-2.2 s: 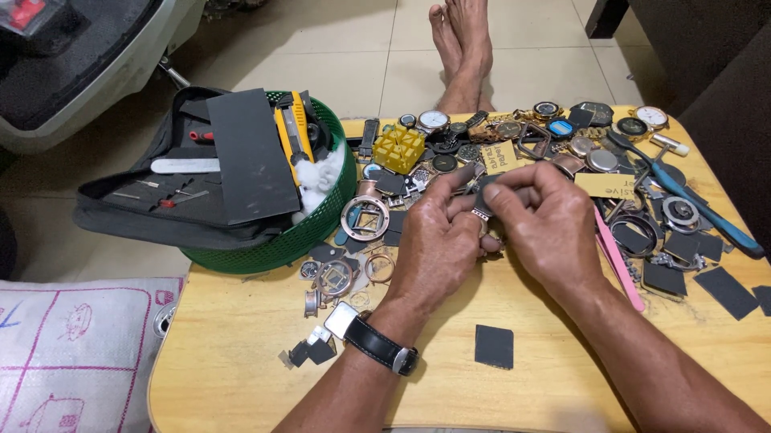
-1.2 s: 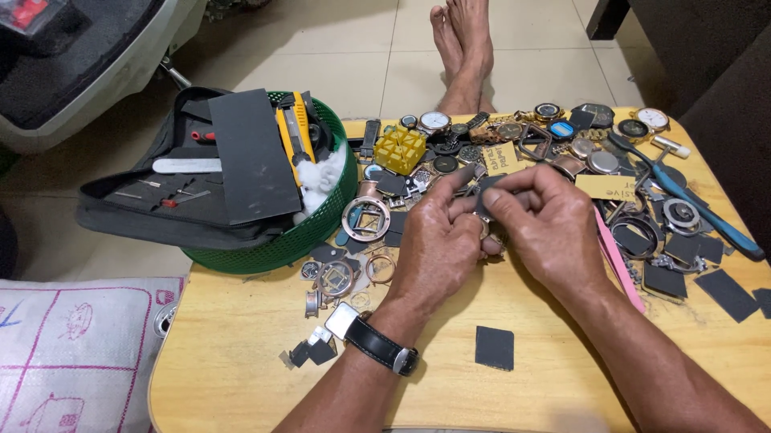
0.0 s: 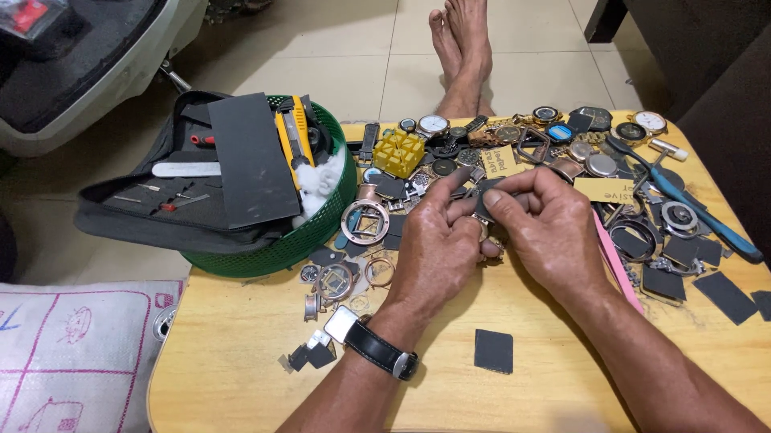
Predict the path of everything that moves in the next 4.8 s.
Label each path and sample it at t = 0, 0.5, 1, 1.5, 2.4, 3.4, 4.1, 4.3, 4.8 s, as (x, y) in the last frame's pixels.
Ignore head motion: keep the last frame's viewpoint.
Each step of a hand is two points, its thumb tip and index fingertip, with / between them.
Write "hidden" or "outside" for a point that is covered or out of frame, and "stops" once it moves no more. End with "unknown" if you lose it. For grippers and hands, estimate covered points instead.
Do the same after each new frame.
left hand: (467, 226)/(465, 169) (465, 224)/(459, 168) (465, 225)/(460, 168) (460, 222)/(455, 171) (463, 212)/(462, 174) (461, 210)/(455, 176) (476, 217)/(472, 173) (475, 215)/(477, 198) (469, 208)/(482, 218)
right hand: (488, 200)/(496, 190) (491, 202)/(502, 188) (492, 200)/(507, 181) (492, 198)/(507, 185) (490, 202)/(496, 190) (486, 206)/(494, 196) (491, 202)/(498, 186) (500, 197)/(507, 179) (496, 203)/(499, 190)

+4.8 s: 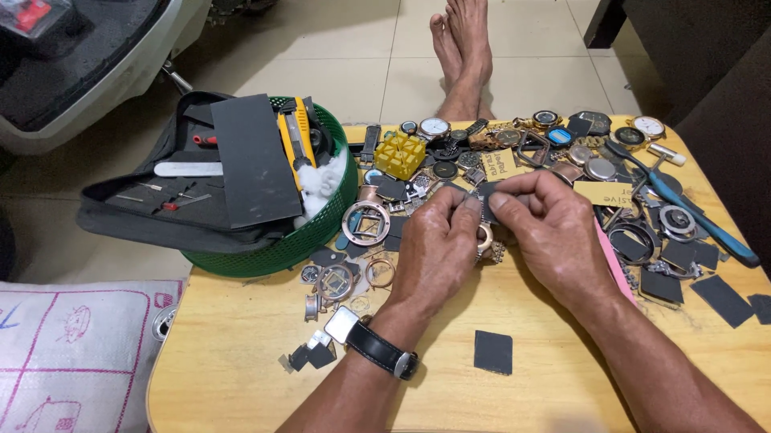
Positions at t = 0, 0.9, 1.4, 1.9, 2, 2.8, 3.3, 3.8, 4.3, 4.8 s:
metal link-band watch with gold case: (484, 233) (490, 231) (484, 236) (479, 223) (483, 213) (490, 222) stops
left hand: (469, 207)/(482, 218) (475, 207)/(485, 221) (471, 193)/(478, 223) (467, 195)/(483, 210) (465, 195)/(486, 206) (472, 203)/(493, 210) (476, 199)/(499, 212) (485, 203)/(504, 202) (477, 200)/(499, 199) (481, 199)/(504, 204)
right hand: (496, 202)/(499, 189) (500, 193)/(503, 183) (490, 199)/(496, 180) (498, 195)/(502, 183) (512, 180)/(517, 172) (503, 189)/(510, 184) (505, 186)/(519, 169) (501, 187)/(513, 165) (497, 188)/(505, 182) (491, 188)/(503, 177)

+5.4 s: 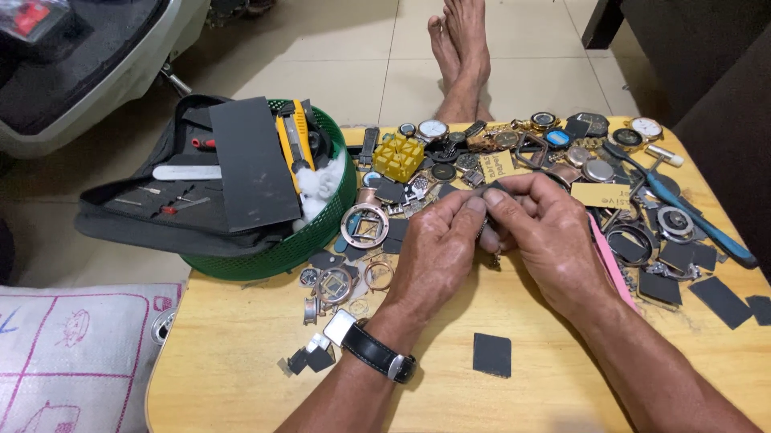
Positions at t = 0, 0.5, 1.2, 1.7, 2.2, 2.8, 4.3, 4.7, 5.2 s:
metal link-band watch with gold case: (489, 221) (486, 210) (481, 208) (488, 221) (489, 223) (496, 217) (478, 212) (476, 209) (487, 211)
left hand: (478, 204)/(501, 200) (472, 210)/(492, 211) (470, 209)/(491, 214) (475, 192)/(495, 215) (472, 211)/(499, 214) (478, 214)/(500, 218) (465, 201)/(483, 202) (460, 195)/(475, 196) (471, 212)/(494, 188)
right hand: (486, 197)/(490, 187) (495, 198)/(505, 179) (488, 204)/(496, 197) (487, 198)/(495, 178) (492, 194)/(505, 172) (494, 189)/(507, 166) (482, 181)/(485, 171) (494, 180)/(503, 171) (498, 179)/(515, 170)

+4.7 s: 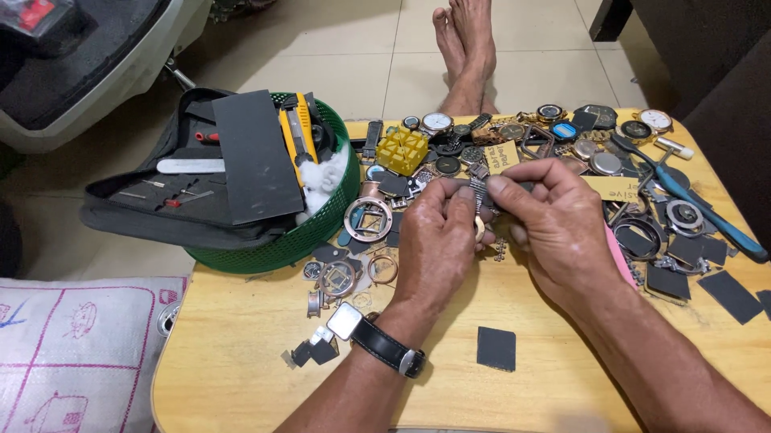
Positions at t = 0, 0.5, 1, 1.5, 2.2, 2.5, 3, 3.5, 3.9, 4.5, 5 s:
metal link-band watch with gold case: (478, 207) (490, 209) (492, 220) (496, 216) stops
small dark sandpaper piece: (493, 196) (502, 198) (495, 204) (501, 197) (502, 200) (503, 197) (505, 206) (508, 206) (515, 197) (512, 196) (505, 202)
left hand: (463, 193)/(478, 194) (473, 210)/(497, 186) (478, 214)/(496, 187) (480, 216)/(504, 189) (486, 217)/(498, 185) (490, 221)/(504, 195) (486, 218)/(494, 209) (491, 226)/(505, 212) (490, 231)/(513, 216) (498, 216)/(506, 223) (491, 216)/(499, 226)
right hand: (497, 178)/(506, 169) (501, 177)/(518, 168) (491, 188)/(511, 170) (506, 180)/(517, 164) (500, 186)/(525, 160) (504, 181)/(527, 165) (505, 190)/(526, 165) (506, 184)/(526, 163) (516, 176)/(536, 162) (518, 186)/(522, 159) (510, 192)/(512, 162)

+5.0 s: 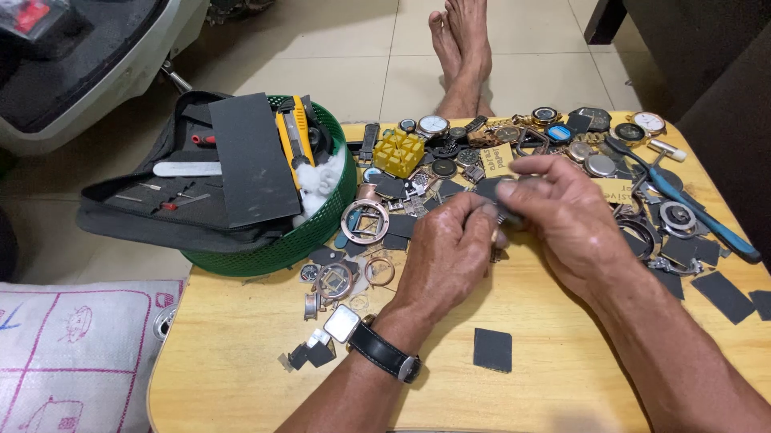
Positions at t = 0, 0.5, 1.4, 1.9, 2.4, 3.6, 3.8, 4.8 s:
small dark sandpaper piece: (505, 201) (493, 212) (505, 199) (501, 201) (499, 205) (508, 208) (510, 215) (510, 205)
left hand: (491, 215)/(499, 225) (482, 219)/(503, 213) (485, 220)/(483, 186) (480, 219)/(480, 179) (481, 219)/(482, 182) (485, 228)/(508, 202) (481, 228)/(502, 207) (486, 230)/(507, 219)
right hand: (510, 192)/(512, 161) (496, 207)/(503, 166) (510, 190)/(517, 169) (507, 195)/(513, 166) (503, 200)/(509, 163) (513, 183)/(532, 162) (505, 193)/(523, 165) (508, 184)/(526, 159)

